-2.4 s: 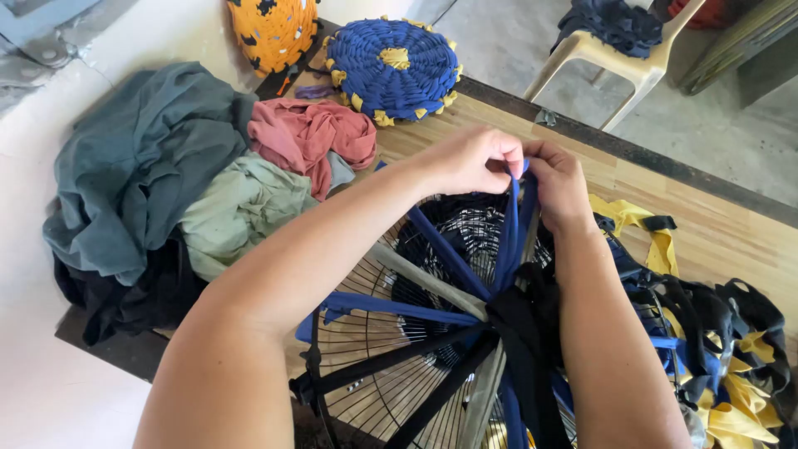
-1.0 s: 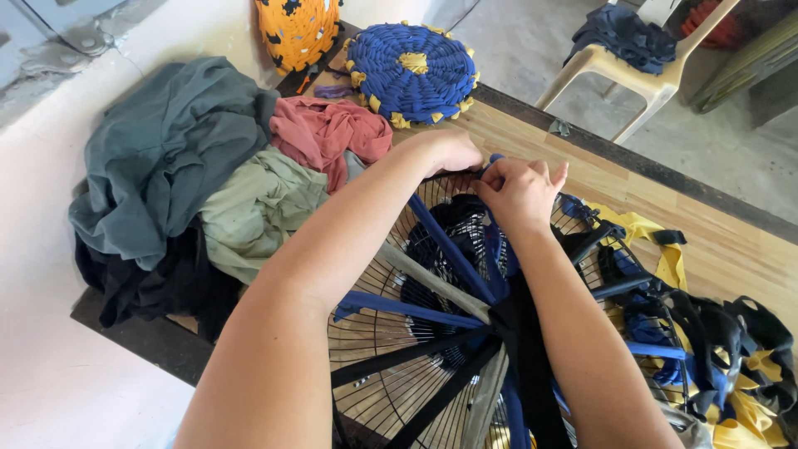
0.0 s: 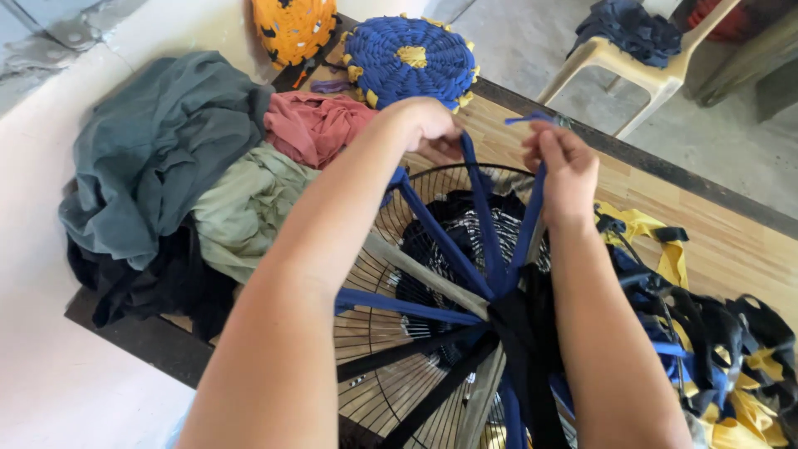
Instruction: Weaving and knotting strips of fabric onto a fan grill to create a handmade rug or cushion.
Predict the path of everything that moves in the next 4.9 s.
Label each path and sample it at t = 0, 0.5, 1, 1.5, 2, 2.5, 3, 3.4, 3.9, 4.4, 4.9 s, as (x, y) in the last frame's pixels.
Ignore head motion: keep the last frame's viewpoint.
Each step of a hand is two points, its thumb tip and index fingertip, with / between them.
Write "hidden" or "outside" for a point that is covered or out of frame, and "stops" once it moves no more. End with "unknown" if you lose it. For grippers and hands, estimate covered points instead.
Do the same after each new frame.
round black wire fan grill strung with fabric: (489, 319) (489, 319) (489, 319) (489, 319) (489, 319) (489, 319) (489, 319) (489, 319) (525, 305) (558, 313) (680, 347)
blue fabric strip: (505, 212) (506, 202) (497, 201) (497, 199) (487, 215) (493, 204) (487, 203) (490, 206) (498, 201) (482, 202) (492, 264)
left hand: (459, 135)/(466, 138) (454, 111)/(466, 105) (456, 133)/(470, 131) (502, 106)/(497, 106) (480, 118)/(462, 140) (493, 94)/(468, 122) (457, 125)/(430, 122) (467, 120)/(437, 129) (499, 148)/(488, 157) (472, 156)/(458, 164) (454, 242)/(441, 244)
right hand: (544, 134)/(533, 126) (538, 124)/(536, 102) (503, 124)/(504, 98) (494, 136)/(506, 121) (496, 144)/(486, 134) (506, 130)/(489, 126) (547, 137)/(533, 155) (516, 143)/(512, 147) (493, 90)/(491, 83) outside/(538, 444) outside

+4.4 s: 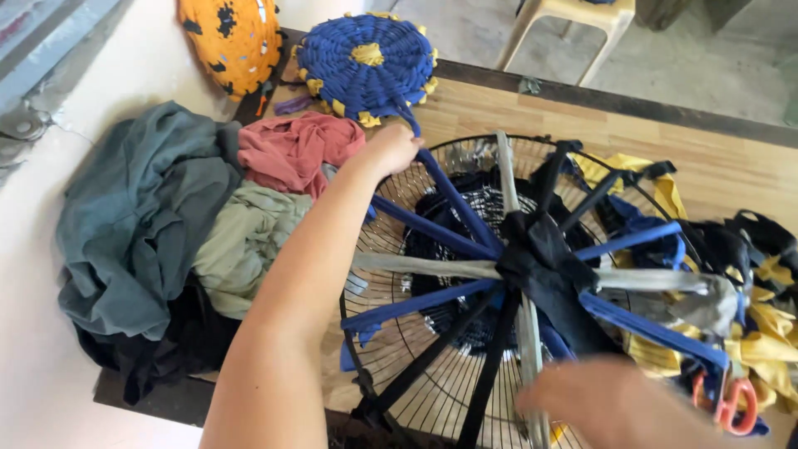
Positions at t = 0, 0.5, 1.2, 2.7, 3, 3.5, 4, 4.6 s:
round black wire fan grill strung with fabric: (524, 282) (620, 278) (584, 225) (552, 251) (548, 250) (547, 248) (545, 243) (545, 241)
blue fabric strip: (444, 185) (463, 245) (525, 337) (519, 363) (527, 360) (530, 360) (546, 359) (530, 353)
left hand: (423, 142)/(412, 153) (420, 233)/(409, 237) (492, 392)/(489, 387) (458, 385)/(454, 387) (440, 383)/(447, 380) (468, 410)/(472, 403) outside/(538, 448) (494, 420)/(508, 415)
right hand: (547, 432)/(535, 411) outside/(784, 362) (591, 386)/(583, 369) outside/(542, 445) (561, 439)/(554, 437) (562, 429)/(552, 434) (576, 412)/(564, 420) (588, 440)/(582, 441)

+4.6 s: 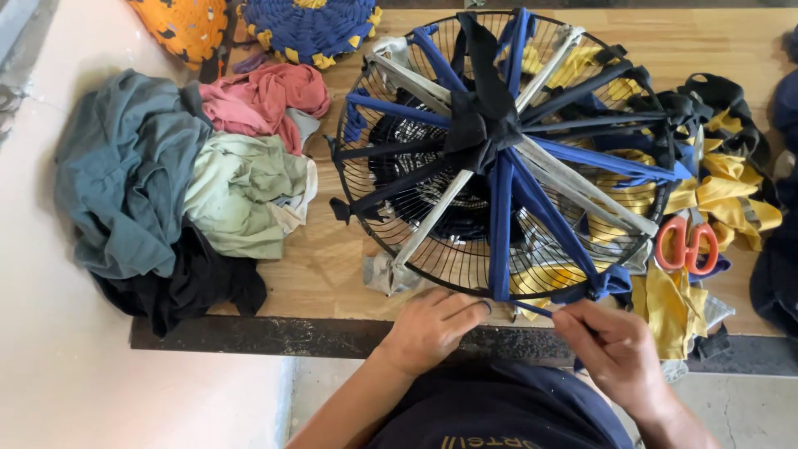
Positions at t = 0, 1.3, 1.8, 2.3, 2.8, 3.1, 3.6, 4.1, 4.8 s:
round black wire fan grill strung with fabric: (504, 150) (490, 157) (481, 156) (480, 153) (481, 154) (484, 153) (478, 141) (484, 138) (485, 133)
blue fabric strip: (500, 256) (483, 268) (476, 270) (471, 268) (470, 269) (471, 269) (475, 256) (476, 252) (485, 250)
left hand: (473, 320)/(483, 311) (475, 332)/(480, 323) (473, 334)/(466, 319) (460, 330)/(452, 318) (462, 328)/(453, 308) (456, 315)/(453, 305) (460, 319)/(459, 299) (471, 306)/(463, 292) (483, 306)/(481, 296)
right hand: (561, 322)/(556, 325) (496, 330)/(497, 319) (488, 326)/(489, 319) (481, 318)/(475, 306) (477, 318)/(473, 305) (477, 319)/(472, 304) (488, 307)/(481, 292) (481, 302)/(478, 289) (501, 303)/(486, 288)

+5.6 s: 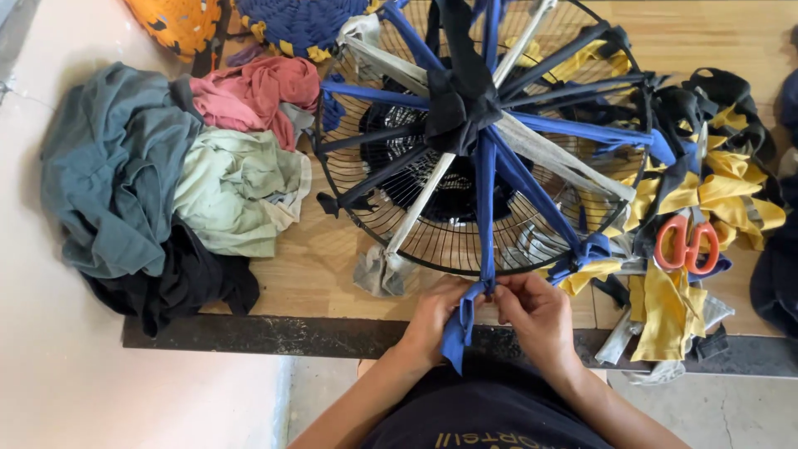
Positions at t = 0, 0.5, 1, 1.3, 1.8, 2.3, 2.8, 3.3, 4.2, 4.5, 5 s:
round black wire fan grill strung with fabric: (481, 125) (484, 125) (459, 127) (461, 122) (462, 142) (475, 139) (438, 145) (438, 145) (438, 145) (438, 145) (457, 149)
blue fabric strip: (486, 247) (491, 244) (394, 222) (373, 215) stops
long black fabric strip: (461, 95) (461, 95) (461, 95) (461, 95) (465, 87) (369, 121) (396, 133) (483, 164) (517, 145) (496, 145) (490, 138)
left hand: (480, 302)/(481, 294) (434, 280)/(434, 307) (378, 239)/(354, 227) (260, 241)/(227, 195) (433, 117)/(429, 107) (311, 151)/(307, 149) (422, 267)/(428, 237) (389, 182)/(391, 183) (336, 219)/(351, 190) (342, 230)/(350, 216) (398, 207)/(389, 229)
right hand: (499, 289)/(497, 285) (530, 273)/(524, 269) (561, 264)/(563, 213) (533, 259)/(524, 248) (541, 280)/(532, 264) (541, 277)/(533, 263) (517, 286)/(560, 212) (540, 228)/(530, 225) (553, 260)/(580, 216) (491, 242)/(465, 205) (430, 230)/(415, 225)

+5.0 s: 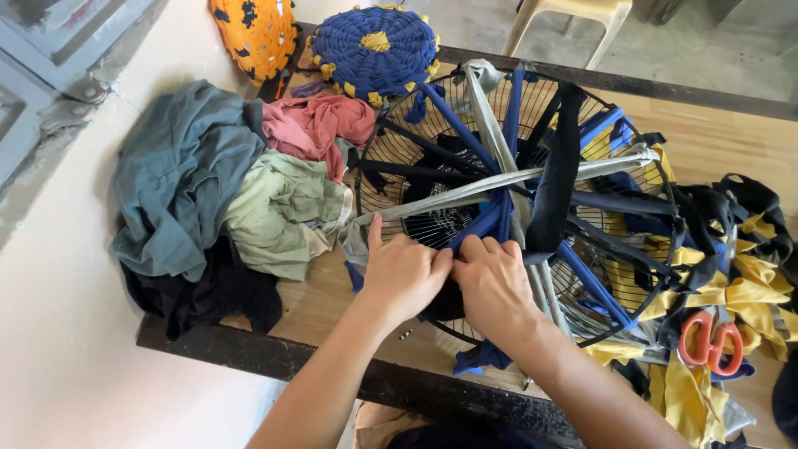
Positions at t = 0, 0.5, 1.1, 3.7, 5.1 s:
round black wire fan grill strung with fabric: (514, 210) (521, 222) (536, 235) (501, 258) (512, 241)
long black fabric strip: (551, 206) (551, 223) (508, 218) (479, 268) (467, 257)
left hand: (446, 253)/(431, 272) (463, 345)/(486, 298) (388, 371)/(397, 367) (373, 373)/(355, 378) (376, 329)/(362, 335)
right hand: (472, 280)/(458, 273) (480, 361)/(463, 334) (439, 335)/(424, 306) (624, 126)/(620, 126) (469, 334)/(471, 326)

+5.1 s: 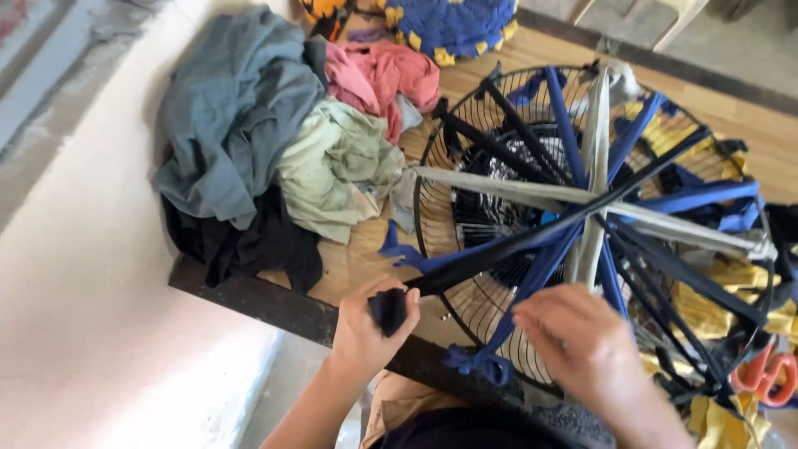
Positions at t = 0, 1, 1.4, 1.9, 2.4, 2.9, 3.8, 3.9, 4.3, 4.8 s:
blue fabric strip: (439, 262) (439, 262) (439, 262) (439, 262) (439, 262) (446, 265) (456, 261) (454, 261) (456, 267) (459, 266)
long black fabric strip: (536, 237) (566, 272) (556, 273) (656, 277) (584, 258) stops
left hand: (418, 297)/(401, 301) (412, 325)/(407, 314) (415, 311)/(406, 294) (413, 302)/(407, 296) (432, 305)/(424, 292) (408, 283)/(399, 277) (413, 286)/(410, 277) (414, 286)/(410, 276) (419, 291)/(420, 278) (421, 294)/(425, 290)
right hand: (524, 318)/(529, 311) (531, 343)/(489, 301) (542, 311)/(538, 284) (718, 310)/(710, 274) (489, 307)/(470, 275) (476, 297)/(460, 269) (458, 315)/(433, 276) (459, 316)/(434, 278) (469, 321)/(441, 285) (469, 319)/(443, 287)

